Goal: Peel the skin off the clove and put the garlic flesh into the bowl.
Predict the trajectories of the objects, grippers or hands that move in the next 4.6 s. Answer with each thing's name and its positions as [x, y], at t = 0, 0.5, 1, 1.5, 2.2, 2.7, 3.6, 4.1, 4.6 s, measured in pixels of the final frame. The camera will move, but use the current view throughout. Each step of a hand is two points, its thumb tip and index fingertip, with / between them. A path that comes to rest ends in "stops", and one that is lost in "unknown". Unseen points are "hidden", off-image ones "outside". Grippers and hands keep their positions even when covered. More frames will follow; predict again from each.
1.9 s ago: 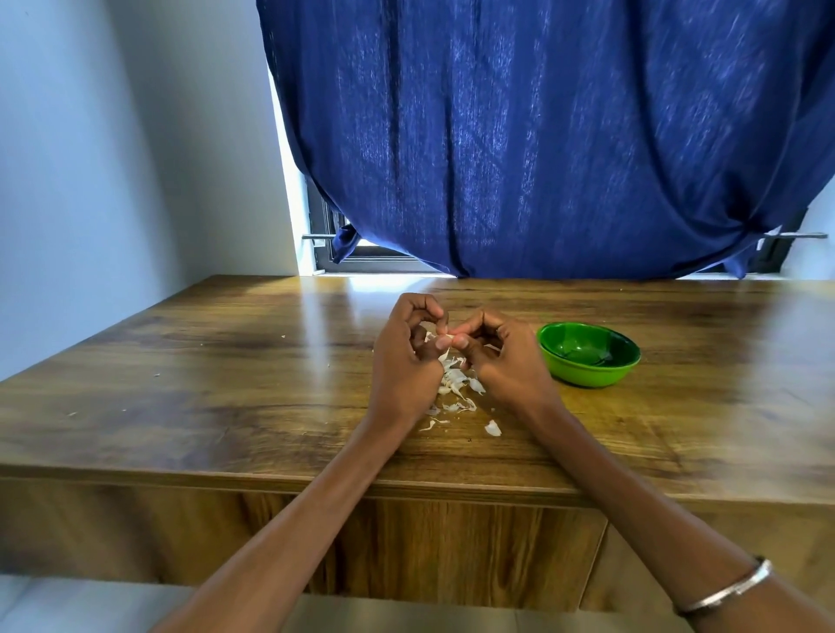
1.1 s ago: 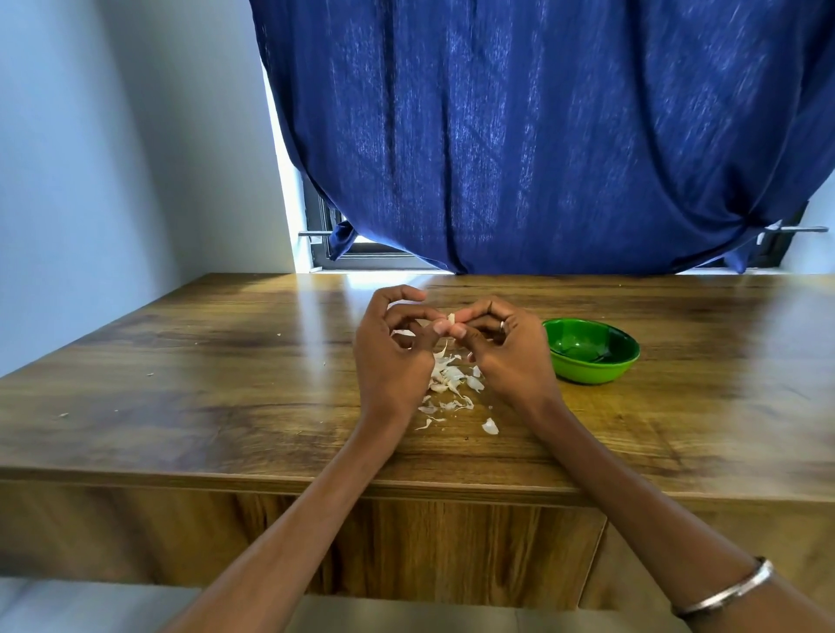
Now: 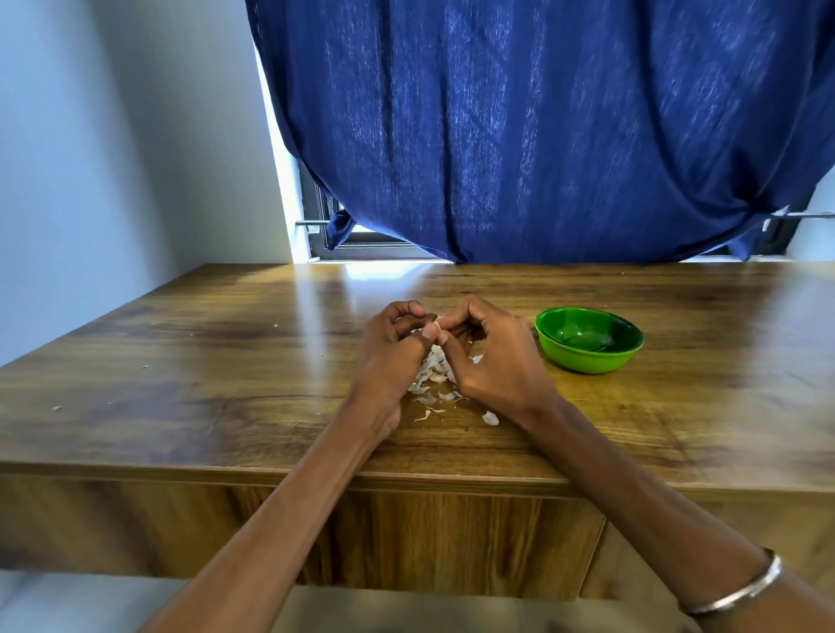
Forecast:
small garlic clove: [436, 322] [439, 311] [442, 307] [448, 318] [443, 330] [442, 324] [443, 311] stops
left hand: [434, 330]/[428, 314] [434, 317]/[432, 296] [427, 326]/[428, 291] [424, 329]/[441, 301] [425, 352]/[440, 318] [426, 340]/[439, 315] [433, 324]/[424, 287] [442, 313]/[409, 290] [446, 307]/[407, 291]
right hand: [432, 332]/[438, 327] [438, 323]/[440, 315] [449, 312]/[445, 299] [448, 321]/[448, 315] [441, 331]/[443, 325] [442, 324]/[444, 319] [447, 319]/[449, 310] [447, 317]/[443, 303] [448, 312]/[446, 300]

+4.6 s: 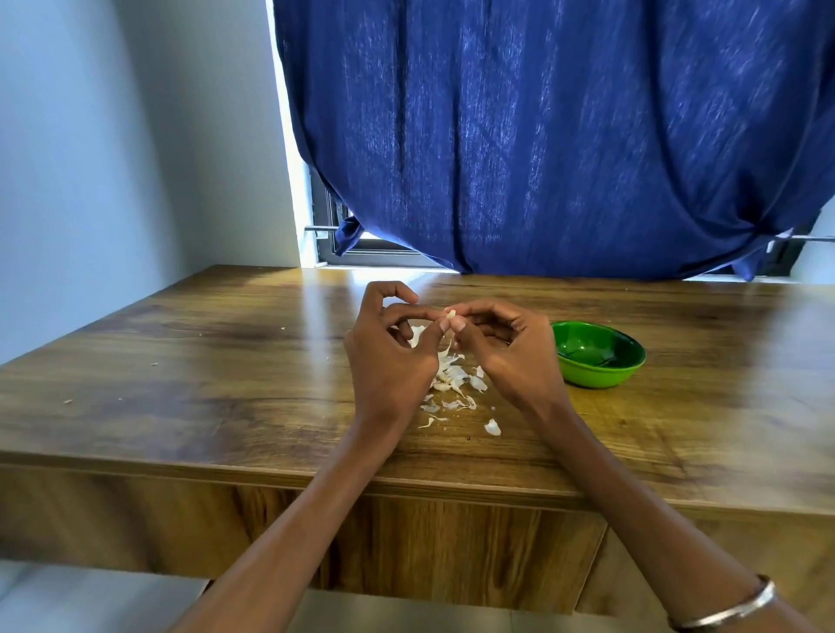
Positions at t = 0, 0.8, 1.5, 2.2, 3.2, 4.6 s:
left hand: [453, 317]/[415, 300] [445, 321]/[422, 301] [444, 323]/[451, 297] [445, 315]/[437, 301] [450, 330]/[440, 312] [455, 333]/[438, 321]

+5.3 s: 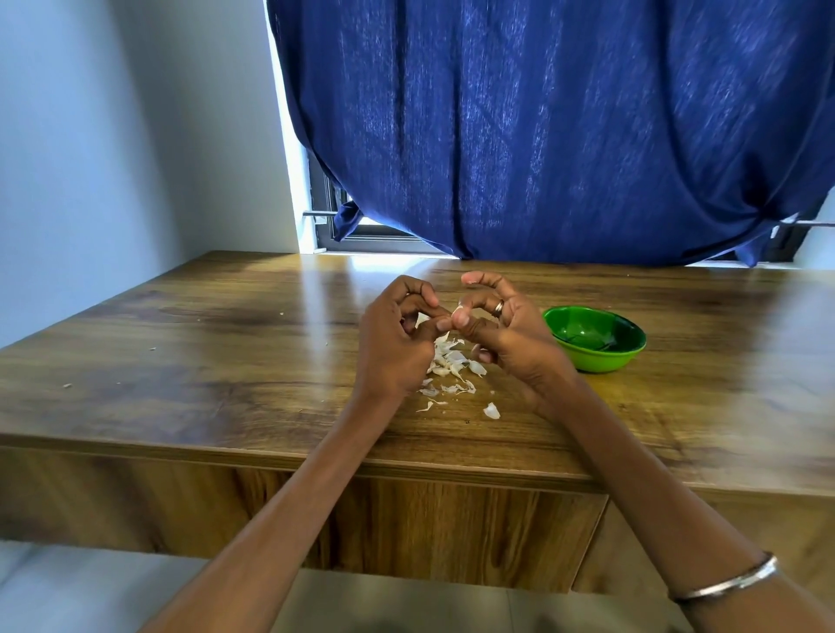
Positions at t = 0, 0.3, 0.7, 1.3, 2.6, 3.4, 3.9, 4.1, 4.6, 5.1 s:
small garlic clove: [453, 317] [454, 318] [453, 319] [452, 320] [452, 319] [452, 323] [457, 307] [454, 303] [448, 295] [445, 291]
left hand: [451, 319]/[435, 304] [452, 321]/[439, 305] [448, 324]/[438, 308] [447, 327]/[440, 308] [447, 326]/[441, 310] [444, 330]/[440, 312] [455, 318]/[438, 297] [453, 310]/[428, 295] [448, 304]/[419, 291] [446, 298]/[420, 286]
right hand: [447, 313]/[460, 275] [451, 309]/[457, 276] [447, 310]/[447, 279] [452, 315]/[446, 291] [449, 311]/[449, 284] [450, 318]/[449, 296] [458, 305]/[463, 281] [456, 304]/[463, 277] [467, 301]/[474, 269] [471, 298]/[472, 276]

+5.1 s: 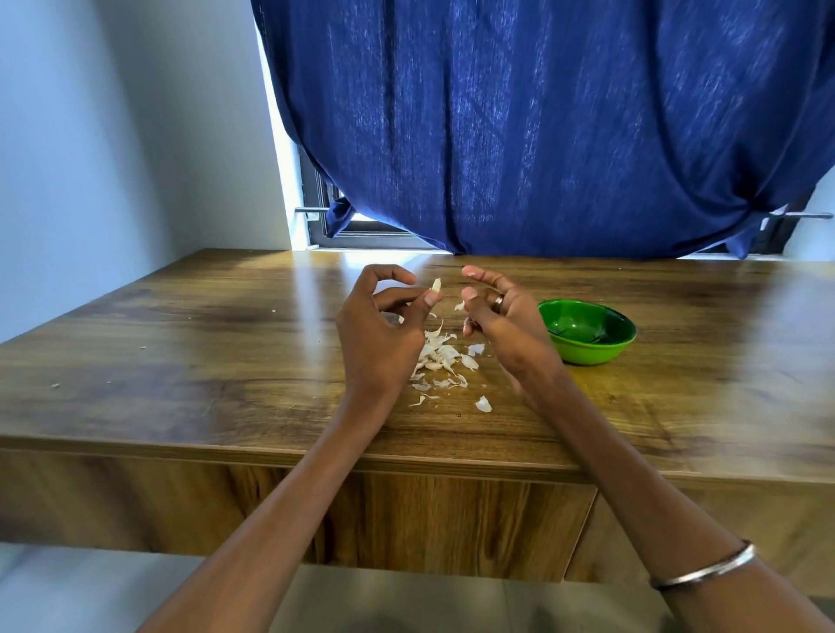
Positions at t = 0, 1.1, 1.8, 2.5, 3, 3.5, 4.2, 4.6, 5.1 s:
small garlic clove: [436, 286] [447, 306] [443, 312] [449, 305] [444, 311] [439, 308] [427, 322] [438, 311] [447, 308]
left hand: [436, 293]/[410, 280] [438, 308]/[414, 288] [434, 312]/[408, 299] [447, 300]/[414, 283] [436, 305]/[413, 285] [424, 303]/[409, 288] [416, 306]/[408, 291] [422, 305]/[405, 284] [417, 311]/[416, 280]
right hand: [462, 293]/[462, 270] [458, 304]/[454, 282] [450, 311]/[461, 289] [450, 303]/[472, 274] [450, 308]/[467, 276] [450, 311]/[467, 273] [431, 327]/[451, 274] [447, 312]/[472, 264] [455, 302]/[483, 261]

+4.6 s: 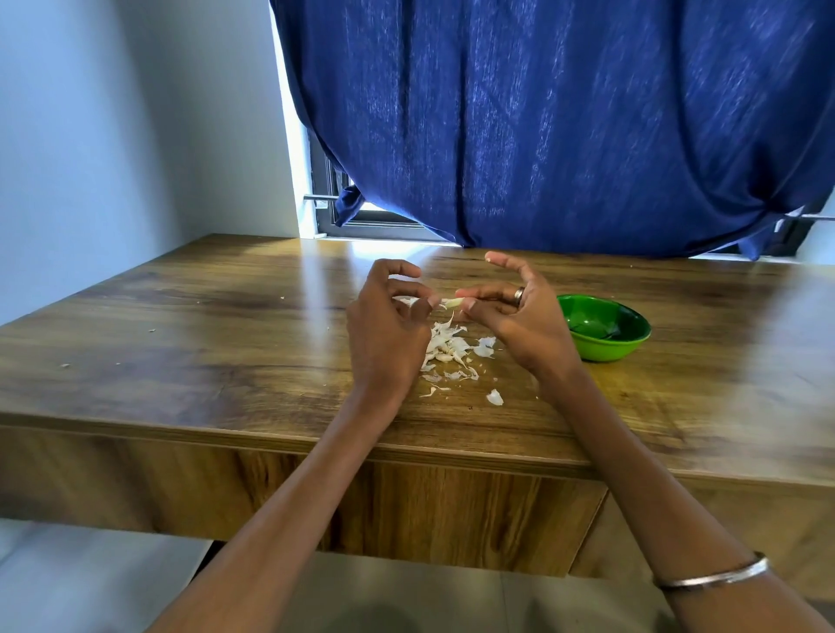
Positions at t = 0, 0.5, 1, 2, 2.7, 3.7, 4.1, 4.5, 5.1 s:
small garlic clove: [451, 303] [460, 300] [463, 301] [464, 309] [455, 297] [461, 297] [471, 293] [515, 283] hidden
left hand: [435, 296]/[419, 274] [431, 302]/[430, 270] [450, 307]/[442, 274] [461, 306]/[436, 278] [457, 295]/[428, 273] [414, 292]/[411, 257] [433, 304]/[433, 269] [462, 315]/[447, 280] [440, 289]/[447, 280]
right hand: [461, 304]/[487, 256] [470, 294]/[498, 253] [470, 295]/[490, 261] [466, 304]/[480, 265] [459, 305]/[477, 261] [465, 303]/[487, 260] [473, 300]/[499, 255] [524, 295]/[515, 275] [595, 308]/[578, 305]

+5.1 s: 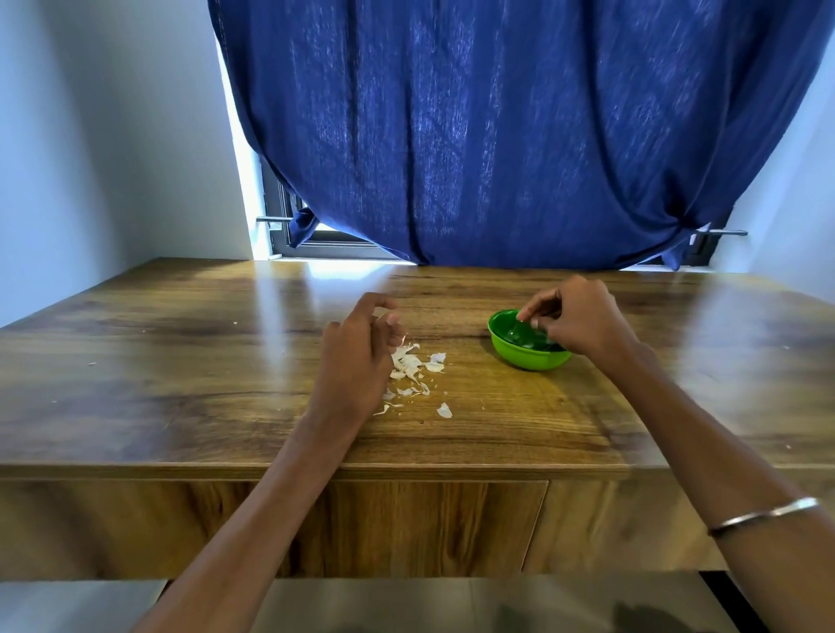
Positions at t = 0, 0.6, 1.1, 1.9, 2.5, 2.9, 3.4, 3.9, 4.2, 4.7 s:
small garlic clove: hidden [375, 323] [375, 323] [365, 319] [413, 333] [411, 331] [399, 329] [395, 326] [395, 321] [397, 318]
left hand: [389, 310]/[396, 301] [340, 303]/[357, 325] [330, 315]/[341, 338] [320, 334]/[327, 313] [396, 324]/[399, 282] [411, 319]/[392, 278] [407, 325]/[397, 288] [378, 332]/[384, 309] stops
right hand: [534, 321]/[518, 319] [443, 322]/[429, 317] [388, 330]/[375, 328] [366, 314]/[365, 310] [415, 323]/[403, 334] [411, 332]/[398, 324] [402, 328]/[398, 320] [398, 332]/[388, 326] [400, 324]/[395, 321] [403, 323]/[398, 314]

